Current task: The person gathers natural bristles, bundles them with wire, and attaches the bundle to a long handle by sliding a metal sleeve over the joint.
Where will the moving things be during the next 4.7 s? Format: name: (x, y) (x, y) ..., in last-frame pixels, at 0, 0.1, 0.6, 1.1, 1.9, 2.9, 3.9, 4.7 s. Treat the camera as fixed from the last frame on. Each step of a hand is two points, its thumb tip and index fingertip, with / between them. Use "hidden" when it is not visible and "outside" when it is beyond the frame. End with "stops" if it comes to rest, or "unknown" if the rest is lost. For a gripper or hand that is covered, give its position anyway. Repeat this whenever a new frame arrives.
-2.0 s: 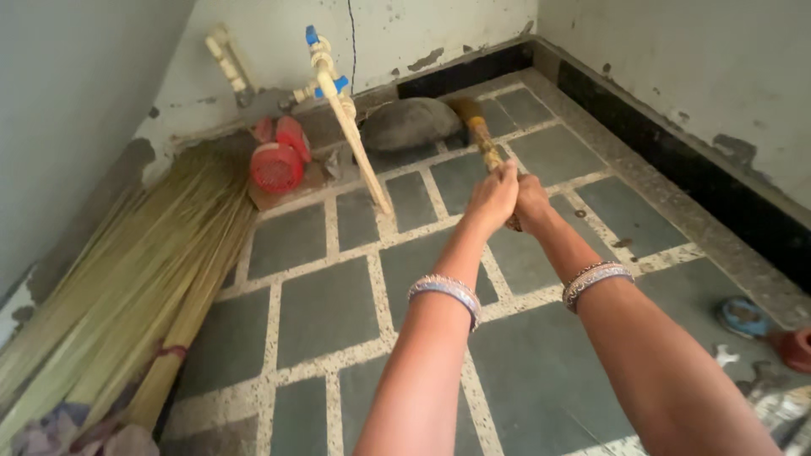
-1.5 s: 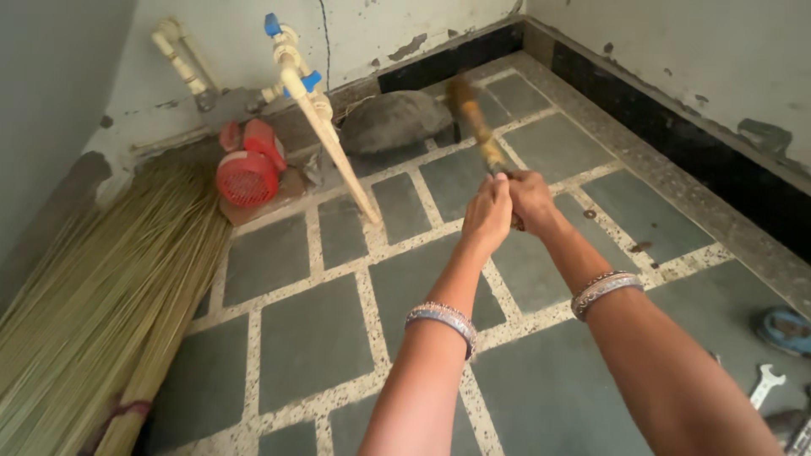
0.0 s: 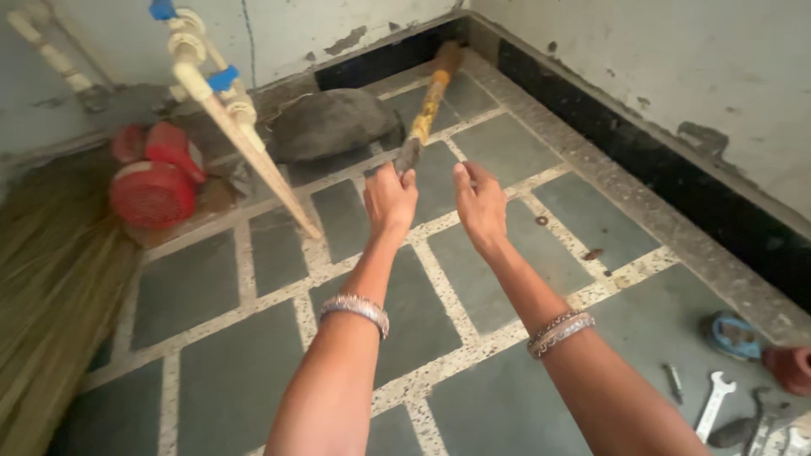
grass broom with patterned yellow and silver handle: (423, 122) (422, 124) (446, 143) (387, 152) (446, 156) (450, 200) (400, 245) (423, 253)
left hand: (412, 171)/(402, 175) (416, 166)/(405, 167) (407, 186)/(397, 178) (337, 207)/(331, 190) (399, 201)/(393, 177) (353, 269)/(355, 235) (310, 345)/(326, 313) (360, 314)/(377, 301)
right hand: (459, 167)/(465, 164) (467, 175)/(470, 176) (490, 172)/(495, 171) (489, 150)/(491, 150) (473, 175)/(484, 175) (413, 196)/(410, 208) (382, 246)/(383, 252) (386, 263)/(382, 270)

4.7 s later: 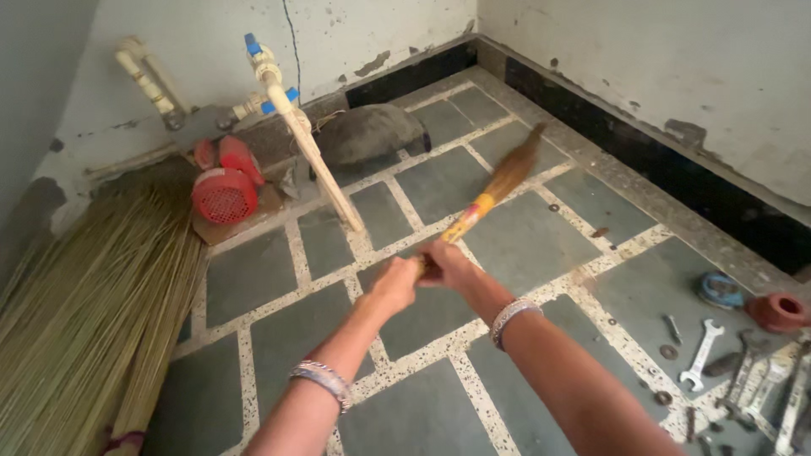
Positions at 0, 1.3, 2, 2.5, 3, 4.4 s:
grass broom with patterned yellow and silver handle: (454, 233) (495, 264) (440, 291) (492, 354) (507, 311) (477, 350)
left hand: (405, 283)/(418, 272) (436, 311)/(444, 297) (395, 369)/(402, 350) (427, 434)/(448, 396) (445, 380)/(464, 341) (406, 441)/(424, 413)
right hand: (420, 245)/(416, 253) (455, 272)/(451, 278) (406, 311)/(406, 317) (451, 365)/(449, 369) (469, 315)/(465, 321) (438, 351)/(436, 358)

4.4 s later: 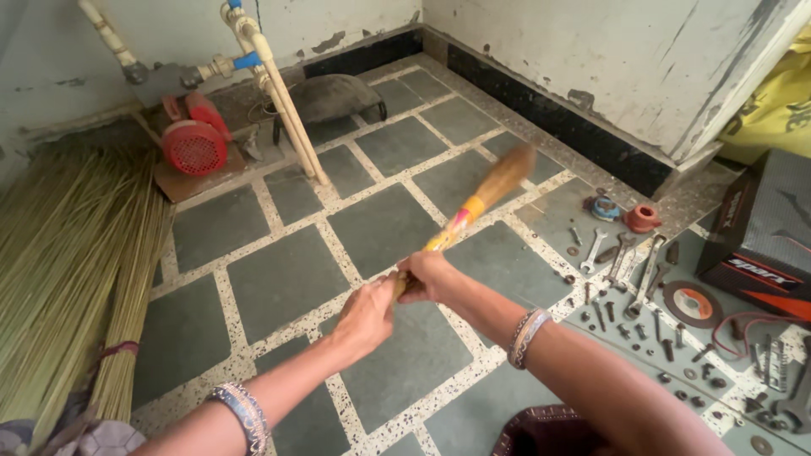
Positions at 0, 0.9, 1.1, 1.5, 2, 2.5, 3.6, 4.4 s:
grass broom with patterned yellow and silver handle: (433, 247) (467, 232) (476, 213) (489, 204) (475, 223) (493, 266) (507, 259) (446, 334)
left hand: (383, 305)/(396, 284) (448, 271)/(449, 255) (464, 236)/(464, 223) (485, 223)/(474, 207) (466, 245)/(462, 226) (480, 297)/(481, 279) (494, 282)/(491, 268) (434, 366)/(431, 352)
right hand: (401, 261)/(399, 269) (456, 230)/(456, 237) (470, 208)/(468, 214) (474, 202)/(470, 209) (459, 221)/(452, 225) (475, 257)/(468, 263) (493, 248)/(491, 254) (431, 319)/(431, 332)

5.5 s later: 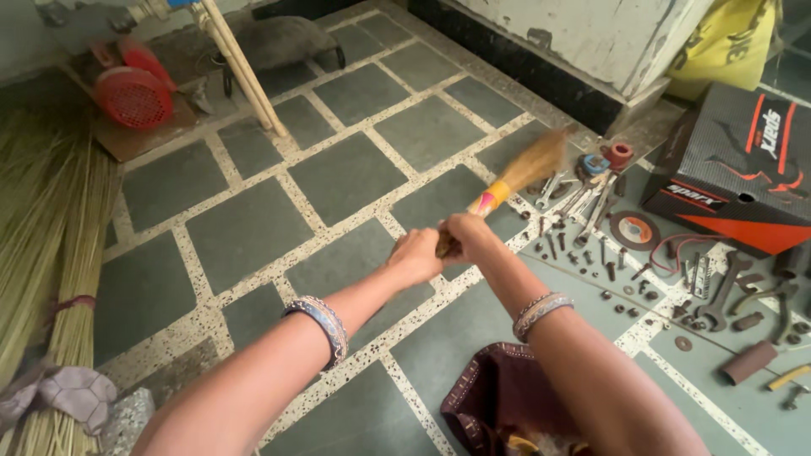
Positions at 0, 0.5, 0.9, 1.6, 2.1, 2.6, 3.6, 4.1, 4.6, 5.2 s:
grass broom with patterned yellow and silver handle: (451, 236) (455, 202) (445, 195) (271, 256) (48, 339) (54, 288) (50, 314) (62, 303) (59, 308) (39, 289)
left hand: (441, 261)/(437, 248) (455, 216)/(453, 211) (447, 208)/(447, 199) (289, 265)/(282, 243) (89, 358)/(78, 333) (76, 267)/(78, 266) (46, 296)/(50, 299) (57, 314)/(62, 316) (60, 335)/(64, 326) (78, 306)/(77, 298)
right hand: (439, 220)/(438, 234) (455, 187)/(458, 190) (448, 176)/(448, 179) (277, 234)/(282, 233) (77, 325)/(94, 289) (60, 354)/(79, 314) (84, 312)/(96, 307) (122, 325)/(123, 304) (107, 318)/(120, 305) (95, 298)/(96, 288)

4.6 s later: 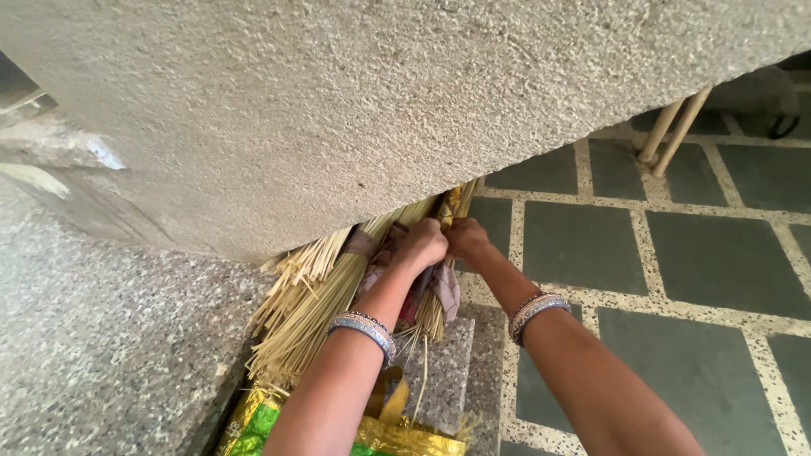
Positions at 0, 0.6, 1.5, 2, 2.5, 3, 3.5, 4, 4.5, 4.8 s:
grass broom with patterned yellow and silver handle: (445, 220) (455, 202) (466, 221) stops
left hand: (436, 239)/(435, 233) (458, 228)/(454, 220) outside/(809, 230) outside unknown
right hand: (441, 241)/(449, 237) (457, 226)/(458, 218) outside outside unknown

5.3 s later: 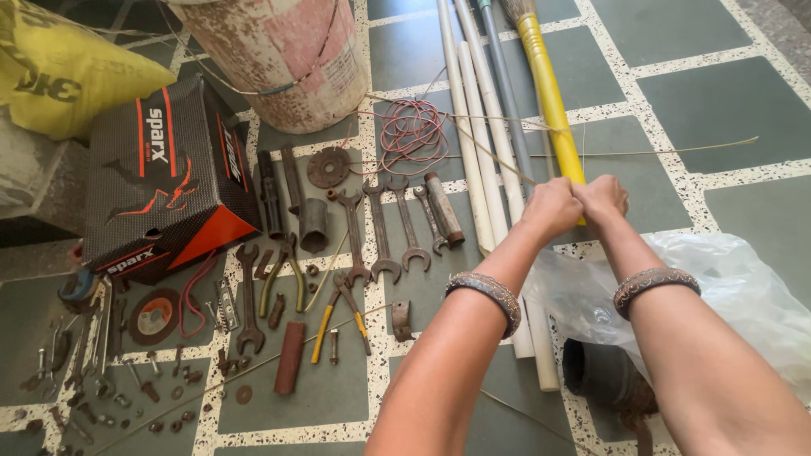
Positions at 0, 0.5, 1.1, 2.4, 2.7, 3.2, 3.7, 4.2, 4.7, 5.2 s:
broom with plain yellow handle: (545, 82) (552, 48) hidden hidden hidden hidden hidden hidden hidden hidden
left hand: (573, 196)/(568, 193) (557, 168)/(551, 161) (468, 83)/(465, 74) unknown
right hand: (568, 186)/(590, 194) (555, 154)/(577, 163) (469, 65)/(492, 88) unknown

